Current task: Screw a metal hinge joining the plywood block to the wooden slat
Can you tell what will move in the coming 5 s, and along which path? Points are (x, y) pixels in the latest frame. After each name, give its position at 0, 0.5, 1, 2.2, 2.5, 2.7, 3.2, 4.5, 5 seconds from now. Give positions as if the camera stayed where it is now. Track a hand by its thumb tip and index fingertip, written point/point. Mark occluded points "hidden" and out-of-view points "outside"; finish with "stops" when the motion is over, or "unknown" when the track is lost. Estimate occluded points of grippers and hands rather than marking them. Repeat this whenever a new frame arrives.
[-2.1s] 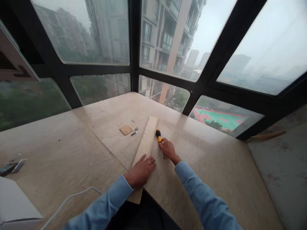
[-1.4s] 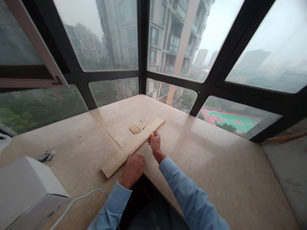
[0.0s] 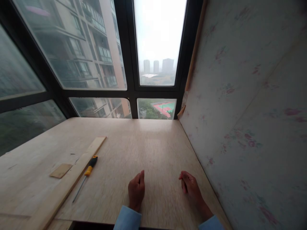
long wooden slat: (75, 172) (75, 172) (75, 172) (58, 189) (58, 190) (54, 192) (43, 186) (173, 169) (186, 175)
left hand: (141, 172)/(142, 184) (141, 172)/(143, 170) (144, 171)/(145, 177) (71, 198)/(47, 190) (64, 207)/(41, 195) (62, 207)/(38, 195) (62, 197)/(22, 194) (178, 184)/(170, 177) (196, 191)/(185, 178)

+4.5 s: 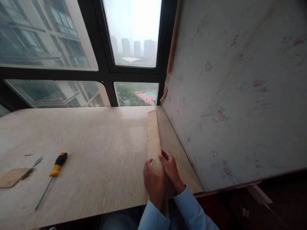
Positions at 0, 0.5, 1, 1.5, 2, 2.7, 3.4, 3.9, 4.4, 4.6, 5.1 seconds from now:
long wooden slat: (155, 152) (168, 155) (167, 154) (165, 156) stops
small metal hinge: (28, 173) (28, 173) (28, 173) (28, 173) (28, 173) (28, 173) (24, 179) (83, 158) (130, 152) (137, 155) (170, 143)
left hand: (160, 164)/(152, 160) (176, 167)/(167, 158) (172, 168)/(168, 158) (142, 177)/(141, 170) (101, 181)/(104, 178) (25, 182)/(26, 179) (22, 179)/(24, 182) (78, 163)/(77, 161) (127, 157)/(127, 154) (136, 155)/(136, 155) (129, 160)/(129, 158)
right hand: (160, 154)/(159, 150) (172, 152)/(169, 151) (171, 155)/(169, 156) (170, 159)/(168, 156) (141, 169)/(139, 164) (112, 166)/(116, 167) (113, 161)/(119, 162) (115, 161)/(118, 163) (125, 157)/(127, 159) (136, 153)/(137, 153) (171, 144)/(173, 143)

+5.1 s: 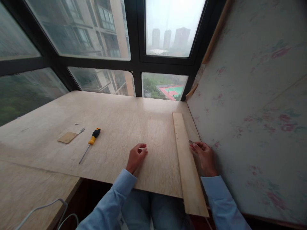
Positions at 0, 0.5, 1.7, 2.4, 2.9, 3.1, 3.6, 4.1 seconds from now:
small plywood block: (68, 137) (68, 137) (59, 134) (151, 133) (159, 141) (156, 141) (126, 135) (65, 150)
small metal hinge: (191, 142) (194, 150) hidden (193, 149) stops
left hand: (147, 148)/(147, 146) (93, 136)/(95, 134) (68, 136)/(50, 135) (155, 136)/(145, 130) (163, 147)/(153, 139) (159, 146)/(151, 138) (131, 139)/(121, 130) (74, 149)/(58, 149)
right hand: (194, 144)/(196, 144) (194, 152)/(195, 152) unknown

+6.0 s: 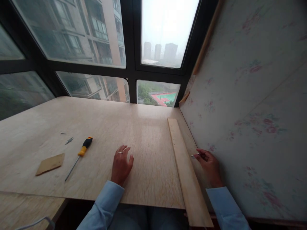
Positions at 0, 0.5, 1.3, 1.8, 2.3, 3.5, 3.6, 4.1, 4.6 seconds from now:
small metal hinge: (196, 155) (173, 150) (166, 151) (166, 151) (168, 148) (171, 143) stops
left hand: (131, 154)/(131, 148) (174, 158)/(172, 147) (169, 155)/(170, 152) (169, 154)/(170, 151) (171, 149)/(172, 149) (174, 142)/(175, 145) (174, 142)/(175, 145) (171, 139)/(172, 143) (172, 141)/(171, 142)
right hand: (195, 154)/(196, 150) (174, 146)/(175, 142) (168, 151)/(165, 144) (167, 149)/(164, 142) (169, 145)/(165, 140) (171, 142)/(168, 136) (171, 142)/(168, 137) (173, 140)/(171, 136) (173, 140)/(172, 138)

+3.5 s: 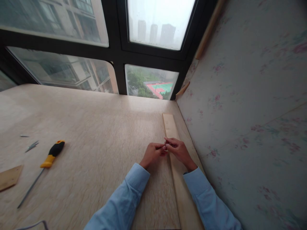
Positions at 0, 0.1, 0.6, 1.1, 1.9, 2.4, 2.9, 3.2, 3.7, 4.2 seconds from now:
left hand: (170, 147)/(170, 148) (169, 147)/(170, 148) (167, 144)/(167, 147) (167, 145)/(166, 144) (168, 148)/(168, 147) (167, 144)/(165, 144) (168, 142)/(166, 138) (167, 142)/(165, 139) (165, 143)/(166, 141) (166, 144)/(167, 144)
right hand: (166, 145)/(163, 138) (166, 145)/(163, 138) (169, 143)/(167, 138) (168, 144)/(168, 140) (168, 146)/(168, 143) (169, 143)/(169, 140) (171, 141)/(170, 138) (169, 145)/(168, 138) stops

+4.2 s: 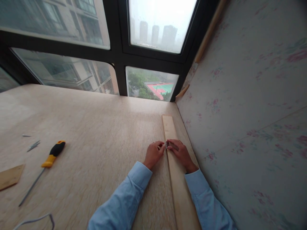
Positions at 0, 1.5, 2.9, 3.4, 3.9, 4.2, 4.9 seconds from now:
small metal hinge: (166, 145) (170, 157) hidden hidden hidden hidden (170, 157)
metal screw: hidden hidden hidden hidden (35, 151) (122, 138) (177, 141)
left hand: (165, 146)/(166, 145) (154, 162)/(157, 159) unknown
right hand: (168, 146)/(167, 140) (169, 162)/(169, 151) (31, 151)/(34, 153) (28, 152)/(33, 154) (44, 149)/(40, 152) (120, 136)/(126, 136) (180, 142)/(178, 135)

